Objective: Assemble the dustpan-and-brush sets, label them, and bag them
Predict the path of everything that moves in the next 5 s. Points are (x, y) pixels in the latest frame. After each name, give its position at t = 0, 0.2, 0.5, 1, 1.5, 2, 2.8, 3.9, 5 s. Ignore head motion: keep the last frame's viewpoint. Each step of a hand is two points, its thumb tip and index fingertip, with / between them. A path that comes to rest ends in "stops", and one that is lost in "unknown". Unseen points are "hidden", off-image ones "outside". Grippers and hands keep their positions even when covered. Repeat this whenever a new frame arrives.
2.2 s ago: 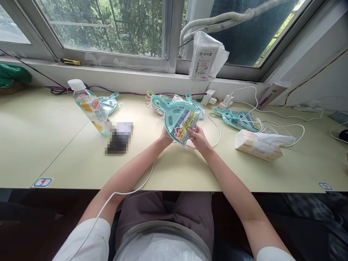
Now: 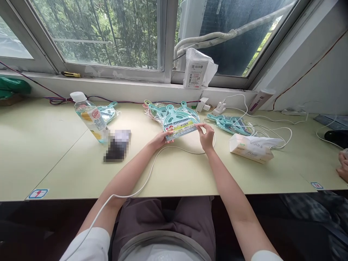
bagged teal dustpan-and-brush set with colorful label: (180, 122) (180, 122) (181, 123) (182, 125) (181, 125) (182, 124) (192, 125) (186, 115) (185, 114)
left hand: (173, 133)/(175, 131) (176, 138)/(178, 133) (178, 140)/(178, 133) (172, 127)/(178, 129) (174, 132)/(172, 129) (174, 133)/(172, 129) (176, 132)/(172, 125) (176, 137)/(179, 137) (168, 133)/(170, 131)
right hand: (198, 125)/(196, 126) (200, 125)/(197, 125) (198, 125)/(197, 126) (197, 128)/(197, 121) (194, 130)/(196, 124) (189, 131)/(196, 125) (202, 131)/(207, 126) (197, 120)/(201, 116) (187, 120)/(197, 113)

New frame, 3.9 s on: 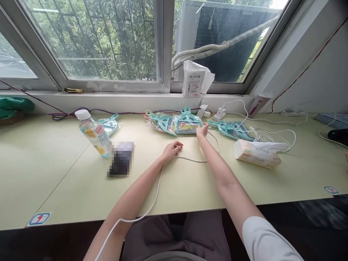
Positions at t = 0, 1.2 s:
left hand: (180, 147)/(183, 147) (172, 143)/(174, 140)
right hand: (200, 127)/(203, 123) (189, 128)/(198, 120)

